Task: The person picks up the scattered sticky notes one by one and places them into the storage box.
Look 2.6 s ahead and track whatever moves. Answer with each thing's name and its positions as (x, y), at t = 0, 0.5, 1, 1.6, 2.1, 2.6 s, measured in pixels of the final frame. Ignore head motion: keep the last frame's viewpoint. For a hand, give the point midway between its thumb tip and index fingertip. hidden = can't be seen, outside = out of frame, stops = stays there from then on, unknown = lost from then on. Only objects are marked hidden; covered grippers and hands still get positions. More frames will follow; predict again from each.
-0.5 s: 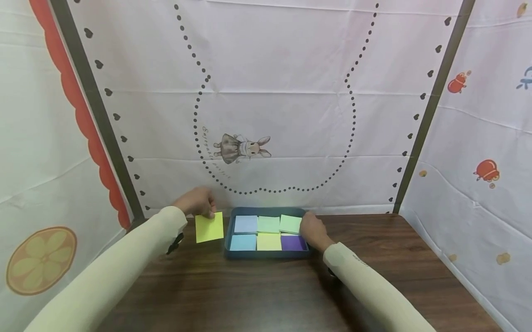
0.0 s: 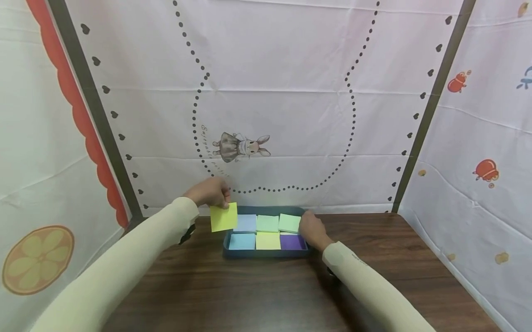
yellow sticky note: (224, 217) (242, 222) (249, 231) (242, 238) (242, 240) (243, 243)
left hand: (218, 205) (235, 210) (243, 218) (235, 228) (237, 232) (238, 235)

